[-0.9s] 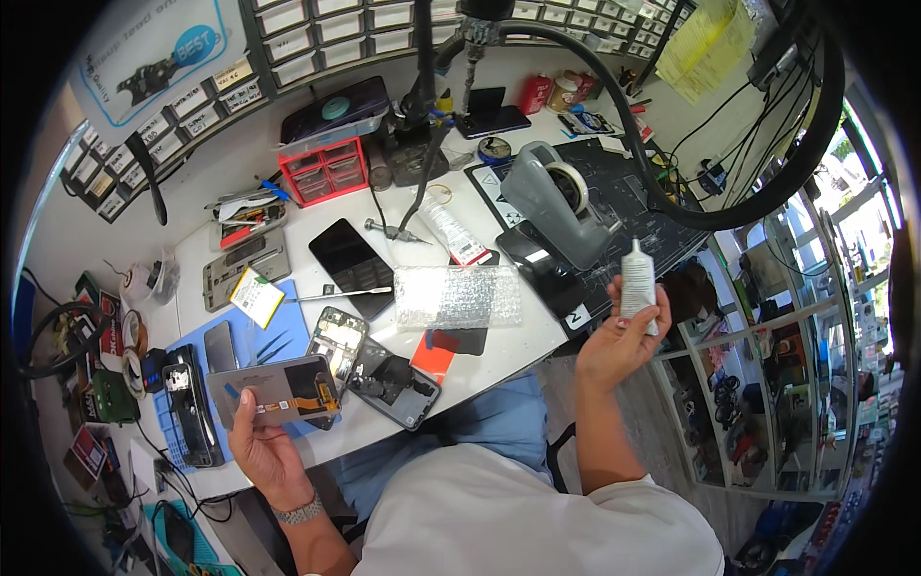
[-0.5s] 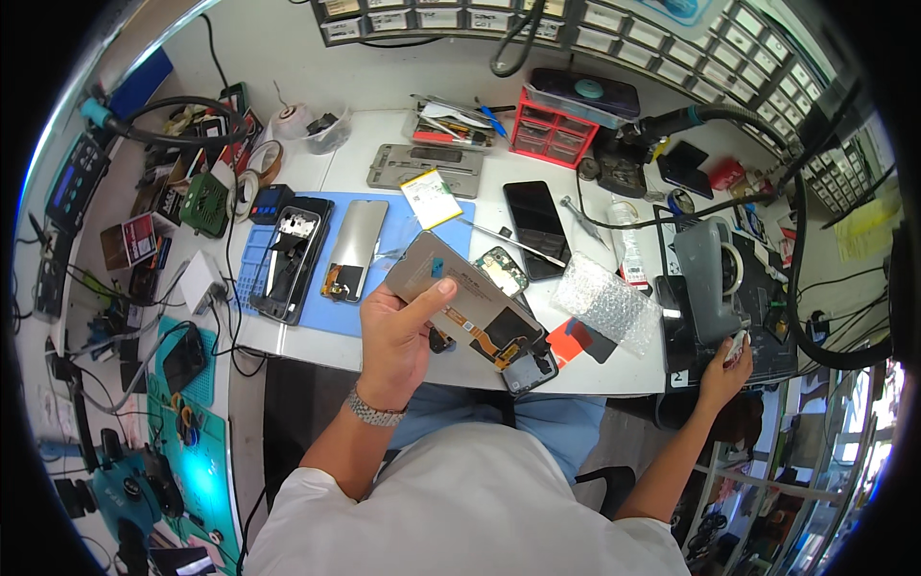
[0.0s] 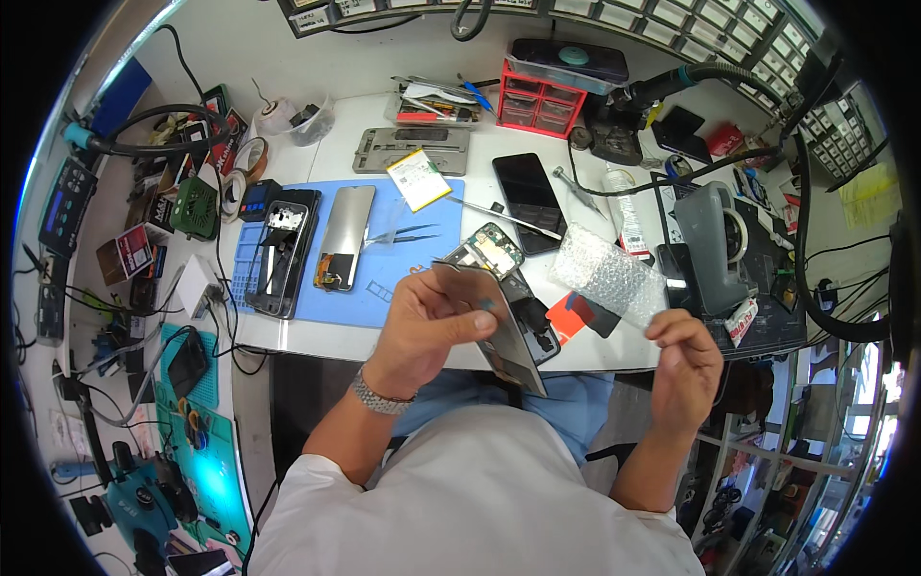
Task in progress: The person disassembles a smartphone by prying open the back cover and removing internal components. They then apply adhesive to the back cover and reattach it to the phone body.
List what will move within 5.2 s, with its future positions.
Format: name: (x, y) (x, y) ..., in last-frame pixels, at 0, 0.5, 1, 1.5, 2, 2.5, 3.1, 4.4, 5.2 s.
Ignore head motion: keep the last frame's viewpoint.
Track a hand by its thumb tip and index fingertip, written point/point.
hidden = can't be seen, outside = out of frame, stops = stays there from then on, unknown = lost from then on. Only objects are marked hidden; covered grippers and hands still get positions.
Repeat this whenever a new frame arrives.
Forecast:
phone display panel with flex cable: (492, 325) (524, 377) (527, 384) (580, 356) (586, 358) (600, 322) (602, 323) (505, 287) (502, 247)
phone body with exposed circuit board: (481, 259) (481, 259) (481, 259) (481, 259) (481, 259) (471, 272) (482, 260) (455, 230) (485, 248)
left hand: (486, 324)/(495, 292) (519, 412)/(527, 383) (516, 382)/(528, 351) (469, 265)/(465, 255) (463, 248)/(459, 251) (436, 262)/(424, 209) (478, 292)/(456, 213) (438, 251)/(432, 187) (483, 267)/(459, 204)
right hand: (678, 361)/(664, 331) (539, 448)/(524, 323) (536, 452)/(522, 357) (564, 426)/(572, 334) (568, 425)/(581, 335) (583, 385)/(617, 322) (584, 382)/(614, 317) (509, 339)/(524, 275) (507, 316)/(522, 258)

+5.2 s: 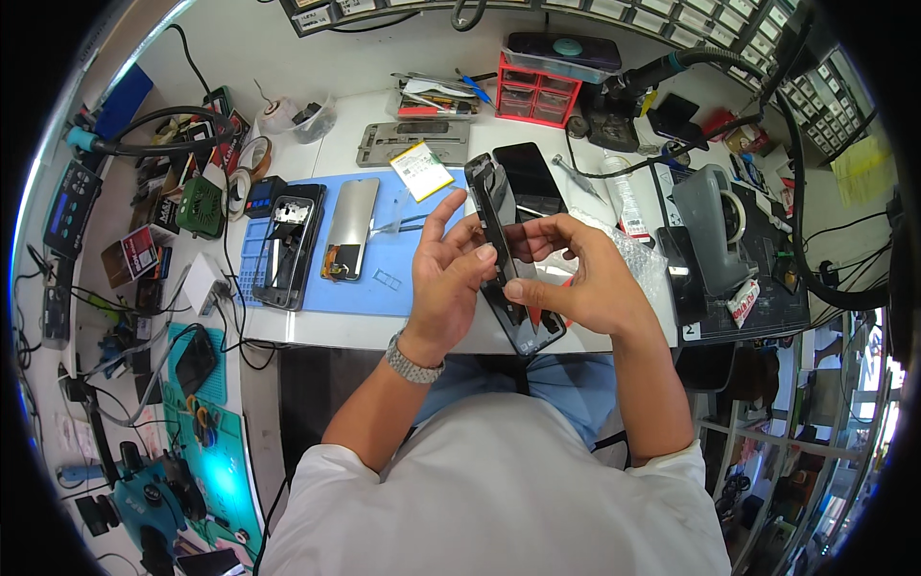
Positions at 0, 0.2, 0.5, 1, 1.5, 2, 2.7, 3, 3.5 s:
phone display panel with flex cable: (505, 230) (504, 226) (504, 223) (500, 224) (480, 235) (463, 238) (472, 244) stops
phone body with exposed circuit board: (489, 230) (489, 228) (489, 228) (489, 229) (474, 242) (462, 243) (472, 249) (475, 251) (485, 262)
left hand: (487, 249)/(462, 192) (490, 251)/(466, 196) (488, 254)/(470, 199) (487, 252)/(469, 201) (447, 241)/(466, 193) (405, 211)/(466, 188) (435, 210)/(479, 199) (461, 220)/(489, 214) (465, 230)/(476, 217)
right hand: (513, 296)/(525, 241) (510, 290)/(525, 235) (506, 285)/(522, 230) (501, 287)/(521, 234) (499, 280)/(532, 215) (501, 298)/(503, 279) (502, 296)/(504, 287) (509, 293)/(503, 289) (512, 288)/(521, 265)

